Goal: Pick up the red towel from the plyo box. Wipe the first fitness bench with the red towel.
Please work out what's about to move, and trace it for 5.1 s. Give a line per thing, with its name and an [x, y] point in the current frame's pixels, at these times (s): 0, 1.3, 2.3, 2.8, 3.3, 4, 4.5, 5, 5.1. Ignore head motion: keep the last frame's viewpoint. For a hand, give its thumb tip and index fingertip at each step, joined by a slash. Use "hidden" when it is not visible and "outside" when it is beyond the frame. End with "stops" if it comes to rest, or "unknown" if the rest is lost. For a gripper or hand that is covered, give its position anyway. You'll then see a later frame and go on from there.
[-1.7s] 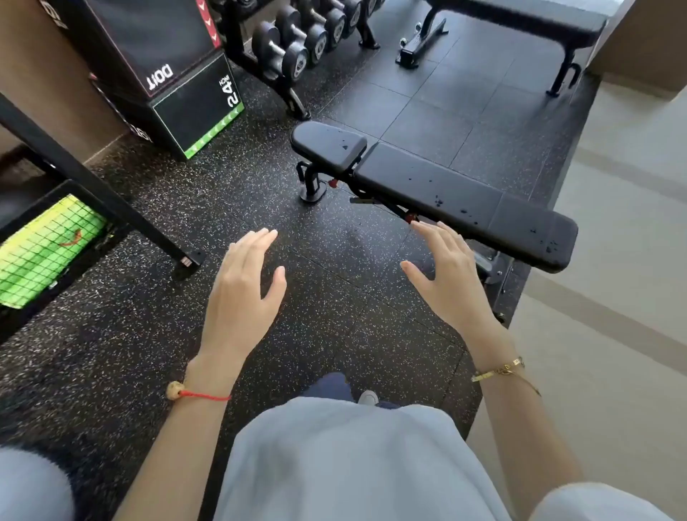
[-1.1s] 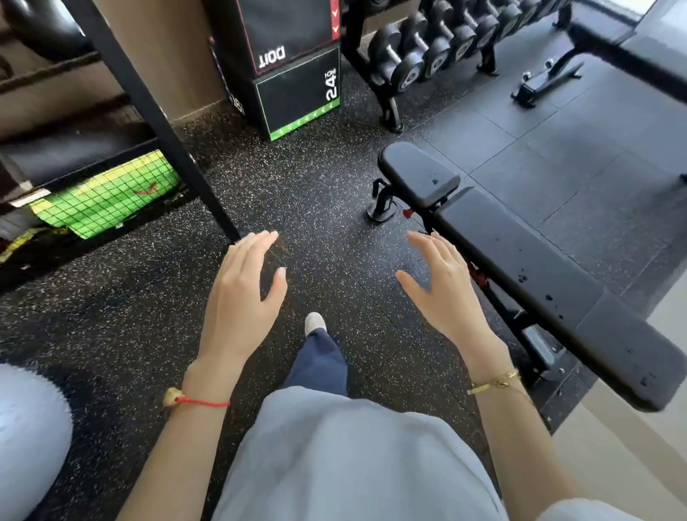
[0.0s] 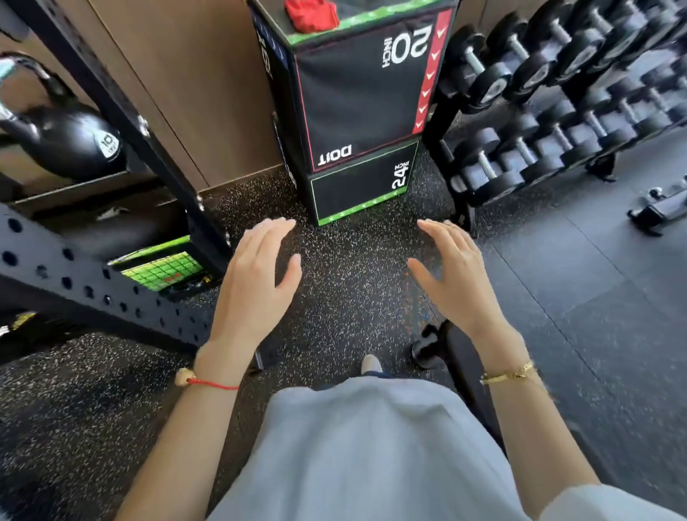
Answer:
red towel: [311, 14] [311, 14] [309, 12] [319, 4] outside [346, 48] [374, 123] [427, 263] [443, 277]
left hand: [293, 255]/[289, 222] [281, 14]/[276, 1] [287, 30]/[281, 22] [288, 28]/[285, 21] [301, 20]/[304, 16] [314, 26]/[323, 25] [358, 86]/[370, 87] [408, 193]/[424, 194] [420, 207]/[436, 208]
right hand: [412, 260]/[421, 223] [337, 9]/outside [317, 11]/[321, 5] outside outside [351, 48]/[364, 45] [379, 125]/[395, 122] [433, 264]/[455, 273] [449, 279]/[470, 289]

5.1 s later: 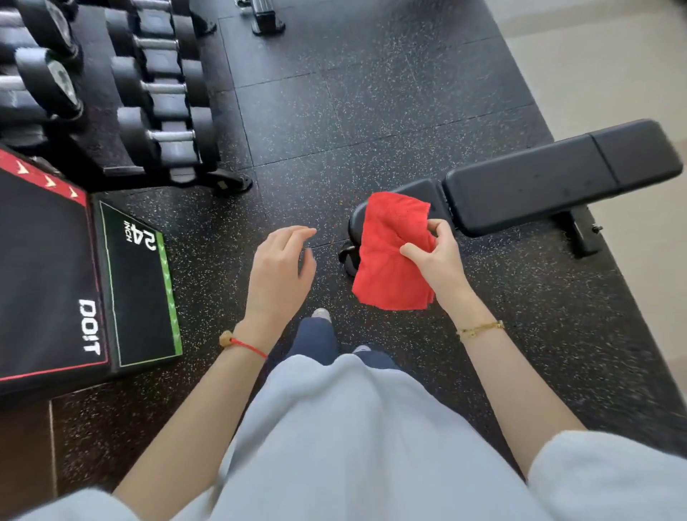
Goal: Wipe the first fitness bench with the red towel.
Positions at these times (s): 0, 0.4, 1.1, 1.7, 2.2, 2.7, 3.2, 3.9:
red towel: [393, 251] [426, 201] [425, 220] [431, 232] [425, 219] [410, 218] [403, 222] [428, 236]
left hand: [303, 252]/[310, 233] [354, 200]/[359, 186] [376, 221]/[375, 211] [377, 229]/[372, 219] [377, 229]/[370, 219] [376, 229]/[369, 219] [362, 231]/[360, 221] [376, 226]/[374, 218]
right hand: [401, 248]/[416, 229] [426, 203]/[440, 191] [421, 221]/[429, 209] [413, 232]/[415, 212] [407, 218]/[403, 200] [392, 219]/[386, 203] [385, 222]/[378, 206] [416, 236]/[410, 219]

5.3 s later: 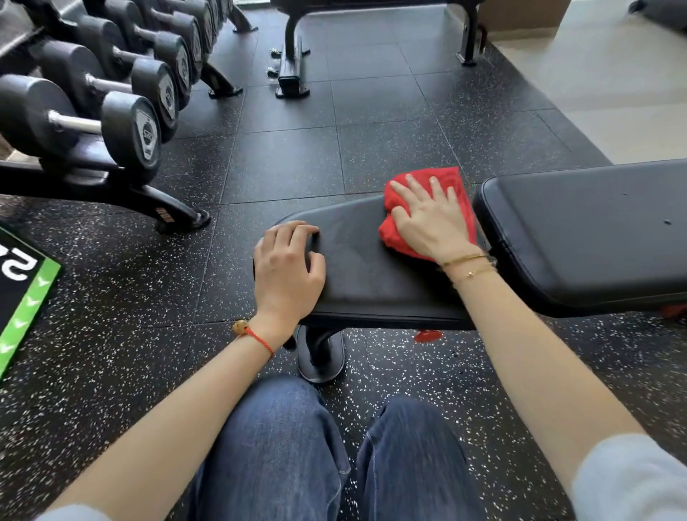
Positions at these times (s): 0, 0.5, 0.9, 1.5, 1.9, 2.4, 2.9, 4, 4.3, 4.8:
red towel: [427, 213] [444, 224] [389, 256] [376, 268] [397, 234] [442, 219] [439, 238] [432, 255] [437, 260] [445, 244]
left hand: [311, 255]/[314, 233] [312, 255]/[313, 233] [305, 252]/[313, 232] [305, 254]/[312, 233] [307, 254]/[312, 233] [313, 254]/[312, 233] [318, 253]/[314, 235] [340, 253]/[344, 229] [394, 241]/[398, 212] [395, 237]/[396, 208]
right hand: [397, 210]/[394, 182] [425, 223]/[420, 194] [362, 271]/[351, 234] [346, 281]/[348, 243] [361, 237]/[361, 202] [418, 214]/[417, 185] [419, 240]/[413, 206] [408, 266]/[402, 226] [442, 239]/[465, 206] [462, 228]/[476, 211]

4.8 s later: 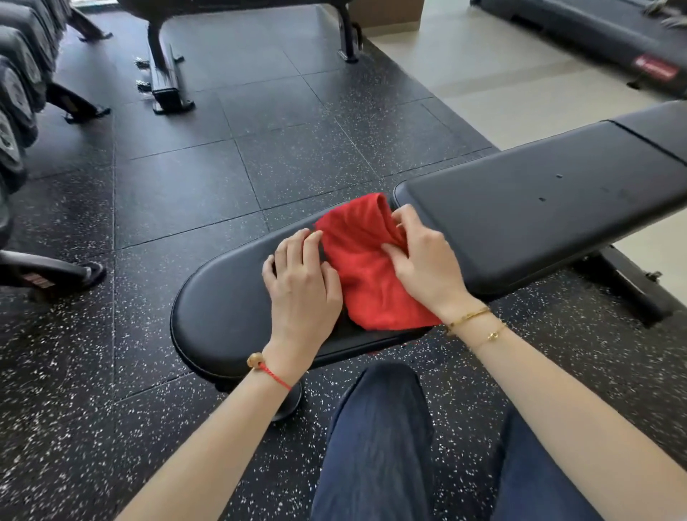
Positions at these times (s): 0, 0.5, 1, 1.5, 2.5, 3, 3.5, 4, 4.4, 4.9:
red towel: [372, 263] [456, 216] [477, 215] [467, 222] [462, 197] [467, 198] [486, 214] [482, 236] [480, 216] [493, 207]
left hand: [323, 268]/[317, 236] [386, 245]/[374, 222] [403, 253]/[387, 234] stops
right hand: [385, 245]/[394, 225] [470, 200]/[475, 180] [452, 231]/[436, 198] [448, 239]/[423, 215] [443, 204]/[425, 180] [448, 207]/[427, 183] [473, 225]/[448, 203] [477, 255]/[443, 242] [465, 232]/[439, 208] [475, 220]/[453, 193]

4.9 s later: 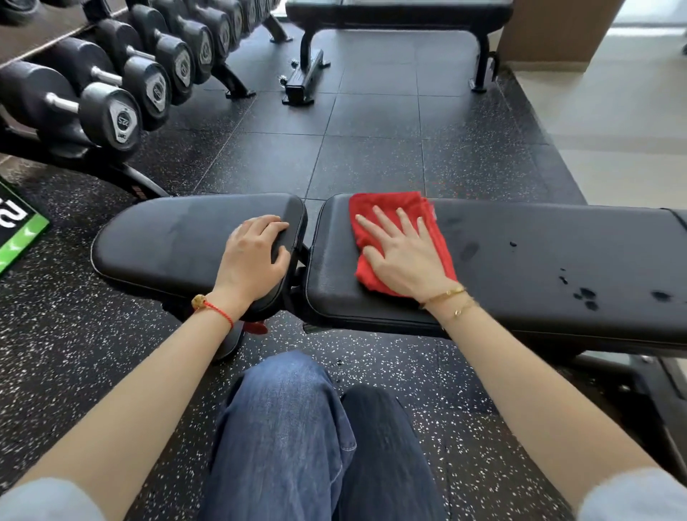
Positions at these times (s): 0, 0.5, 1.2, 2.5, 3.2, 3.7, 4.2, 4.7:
red towel: [399, 243] [451, 229] [449, 268] [480, 278] [513, 288] [517, 275] [539, 250] [579, 245]
left hand: [280, 248]/[283, 227] [363, 238]/[364, 221] [364, 248]/[365, 228] [366, 249]/[366, 230] [412, 254]/[411, 240] [438, 267]/[439, 248] [438, 267]/[439, 250] [457, 262]/[449, 246]
right hand: [368, 247]/[361, 213] [418, 227]/[415, 197] [421, 278]/[407, 242] [451, 284]/[439, 247] [484, 289]/[481, 250] [486, 275]/[484, 238] [505, 242]/[509, 213] [547, 236]/[546, 209]

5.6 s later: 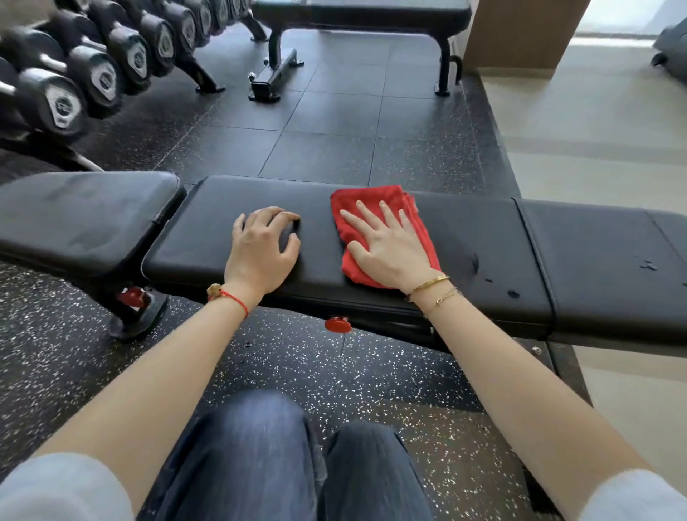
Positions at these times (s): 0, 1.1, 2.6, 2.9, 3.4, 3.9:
red towel: [381, 236] [471, 221] [412, 226] [480, 244] [425, 255] [457, 222]
left hand: [292, 234]/[294, 220] [291, 237]/[294, 219] [331, 233]/[328, 219] stops
right hand: [352, 242]/[344, 209] [439, 214]/[440, 190] [382, 230]/[376, 200] [453, 245]/[448, 215] [398, 262]/[387, 227] [426, 215]/[423, 189]

